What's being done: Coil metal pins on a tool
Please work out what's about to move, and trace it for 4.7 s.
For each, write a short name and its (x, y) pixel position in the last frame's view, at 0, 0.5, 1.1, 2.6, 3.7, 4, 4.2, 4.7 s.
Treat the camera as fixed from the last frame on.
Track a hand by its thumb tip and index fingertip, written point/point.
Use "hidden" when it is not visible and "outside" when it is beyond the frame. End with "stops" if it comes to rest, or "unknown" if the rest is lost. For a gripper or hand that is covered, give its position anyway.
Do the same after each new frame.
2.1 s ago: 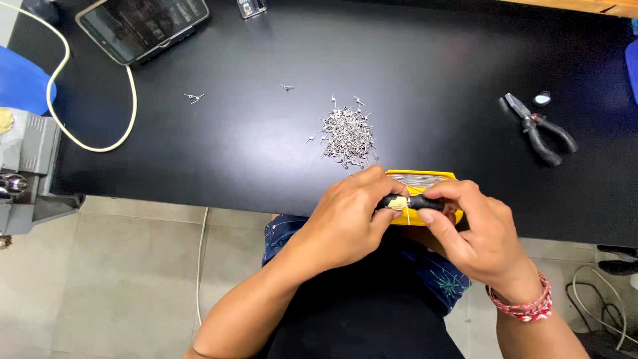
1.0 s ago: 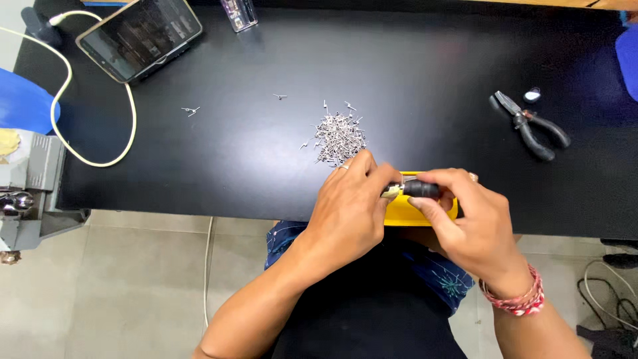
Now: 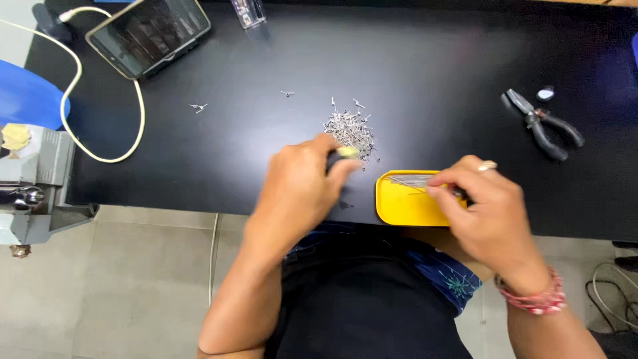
black-handled mandrel tool with yellow tape: (340, 155) (352, 175) (389, 202) (397, 202) (398, 191) (397, 186) (381, 176) (316, 155)
black cylindrical winding tool: (455, 189) (439, 190) (445, 224) (423, 200) (428, 188) (440, 185) (505, 169) (485, 193)
thin metal pin: hidden hidden (409, 210) (409, 199) (407, 187) (419, 183) (410, 171) hidden
left hand: (357, 163)/(337, 160) (369, 191)/(367, 162) (388, 210)/(410, 195) (390, 207)/(412, 184) (392, 191)/(416, 177) (400, 196)/(398, 178) (398, 187)/(398, 170) (329, 160)/(316, 153)
right hand: (435, 185)/(432, 188) (420, 183)/(423, 185) (422, 207)/(417, 213) (436, 185)/(446, 238) (420, 203)/(428, 175) (435, 194)/(433, 175) (490, 184)/(513, 160) (429, 183)/(430, 184)

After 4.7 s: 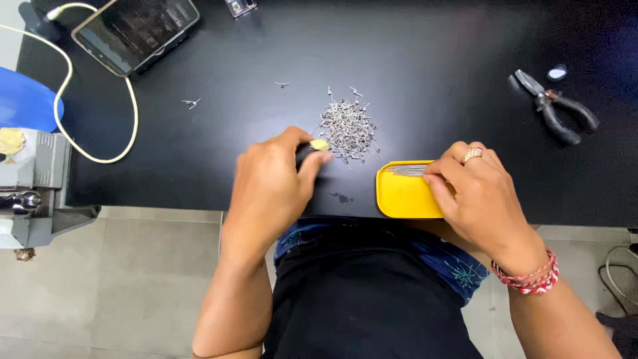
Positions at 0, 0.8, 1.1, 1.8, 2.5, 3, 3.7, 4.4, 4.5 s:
black-handled mandrel tool with yellow tape: (311, 149) (394, 204) (393, 202) (380, 191) (395, 195) (397, 186) (400, 191) (360, 157) (323, 156)
black cylindrical winding tool: (488, 184) (452, 226) (451, 227) (442, 183) (430, 190) (431, 183) (433, 187) (493, 173) (465, 179)
thin metal pin: hidden (415, 213) (414, 210) (400, 191) (410, 191) (410, 184) (410, 186) hidden hidden
left hand: (325, 154)/(311, 147) (394, 212)/(416, 196) (393, 211)/(414, 195) (383, 199)/(398, 183) (389, 206)/(397, 186) (385, 199)/(399, 178) (390, 191)/(415, 175) (378, 165)/(375, 155) (338, 165)/(306, 172)
right hand: (431, 173)/(432, 174) (428, 207)/(424, 214) (428, 206)/(422, 215) (440, 197)/(440, 178) (437, 197)/(426, 183) (428, 193)/(434, 176) (429, 195)/(432, 173) (464, 167)/(462, 168) (445, 174)/(442, 175)

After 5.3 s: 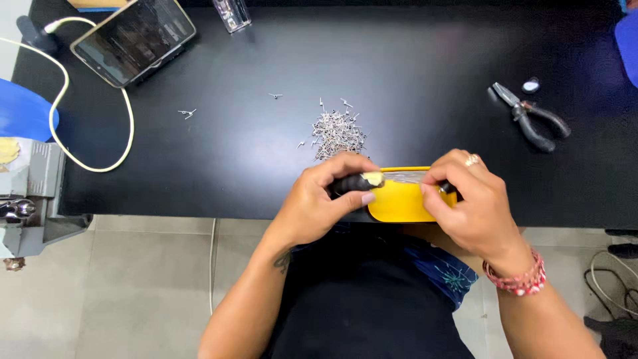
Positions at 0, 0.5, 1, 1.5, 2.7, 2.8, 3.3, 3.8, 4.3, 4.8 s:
black-handled mandrel tool with yellow tape: (358, 182) (386, 203) (374, 197) (379, 197) (387, 191) (387, 190) (390, 189) (369, 178) (327, 161) (387, 205)
black cylindrical winding tool: (447, 186) (438, 229) (425, 221) (418, 193) (418, 190) (415, 189) (419, 187) (496, 165) (471, 194) (444, 224)
thin metal pin: hidden (407, 211) (394, 197) (396, 197) hidden hidden (399, 186) (396, 170) hidden hidden
left hand: (371, 193)/(373, 168) (383, 212)/(402, 196) (385, 205)/(397, 189) (379, 205)/(394, 191) (374, 196)/(401, 183) (381, 192)/(399, 180) (381, 191)/(400, 179) (387, 187)/(386, 172) (342, 164)/(337, 158) (385, 212)/(403, 196)
right hand: (422, 181)/(426, 186) (419, 209)/(423, 221) (403, 203)/(398, 201) (423, 197)/(412, 195) (435, 175)/(427, 220) (406, 203)/(423, 178) (416, 198)/(418, 177) (477, 175)/(502, 156) (419, 178)/(421, 179) (424, 210)/(424, 218)

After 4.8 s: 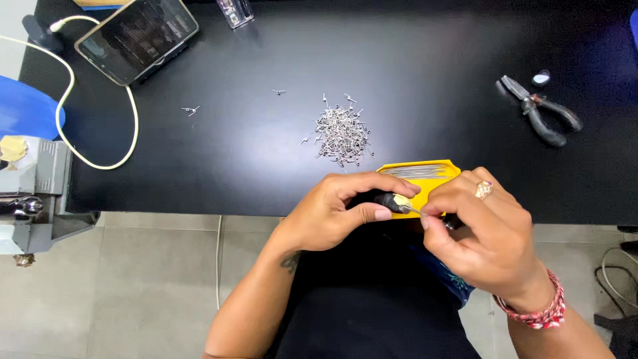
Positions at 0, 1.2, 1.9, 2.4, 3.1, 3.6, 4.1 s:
black-handled mandrel tool with yellow tape: (393, 201) (388, 195) (399, 197) (397, 193) (397, 183) (359, 155) (345, 171)
black cylindrical winding tool: (452, 221) (427, 192) (427, 196) (427, 191) (430, 182) (484, 180) (449, 180)
thin metal pin: (415, 209) (406, 195) (409, 195) (407, 190) (411, 182) hidden hidden
left hand: (391, 209)/(409, 193) (395, 201)/(404, 190) (390, 195)/(417, 183) (387, 190)/(414, 183) (389, 192)/(401, 175) (378, 165)/(372, 154) (367, 187)/(362, 155)
right hand: (431, 206)/(431, 215) (434, 198)/(421, 194) (439, 175)/(455, 238) (442, 169)/(433, 218) (428, 182)/(431, 183) (455, 173)/(454, 177) (431, 174)/(434, 177)

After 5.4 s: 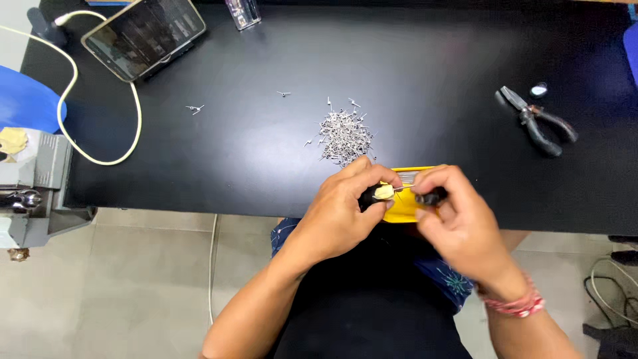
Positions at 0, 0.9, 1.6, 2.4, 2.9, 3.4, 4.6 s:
black-handled mandrel tool with yellow tape: (377, 193) (394, 201) (404, 200) (403, 187) (359, 156) (355, 170) (388, 203)
black cylindrical winding tool: (431, 196) (428, 199) (433, 199) (435, 187) (482, 187) (452, 187) (443, 223)
thin metal pin: (398, 195) (410, 200) (413, 200) (418, 186) hidden hidden hidden
left hand: (380, 203)/(398, 188) (389, 210)/(400, 194) (393, 196)/(427, 183) (393, 196)/(406, 181) (378, 164)/(372, 155) (377, 189)/(372, 155) (403, 215)/(415, 195)
right hand: (423, 214)/(422, 193) (429, 214)/(431, 191) (440, 170)/(439, 227) (436, 185)/(434, 193) (453, 182)/(452, 182) (435, 180)/(437, 182) (420, 206)/(417, 204)

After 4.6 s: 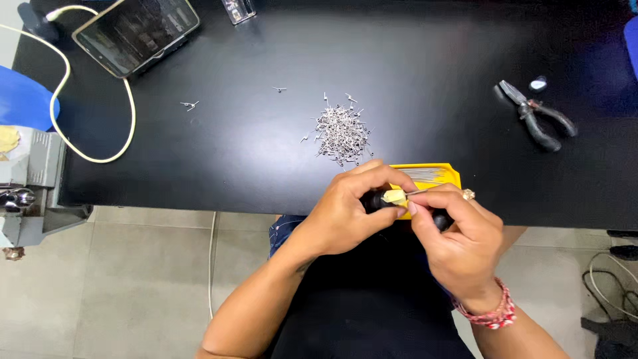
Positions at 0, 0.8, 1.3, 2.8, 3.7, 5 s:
black-handled mandrel tool with yellow tape: (385, 198) (384, 194) (388, 198) (398, 194) (386, 180) (366, 174)
black cylindrical winding tool: (441, 218) (437, 191) (425, 196) (428, 193) (444, 177) (462, 186)
thin metal pin: (409, 199) (401, 199) (407, 215) (408, 192) (409, 178) hidden
left hand: (400, 211)/(412, 190) (390, 199)/(402, 189) (385, 207)/(396, 190) (389, 190)/(412, 186) (393, 189)/(392, 173) (376, 186)/(382, 165)
right hand: (417, 202)/(414, 199) (435, 198)/(431, 190) (428, 212)/(430, 187) (447, 171)/(446, 223) (432, 193)/(436, 166) (437, 174)/(442, 180)

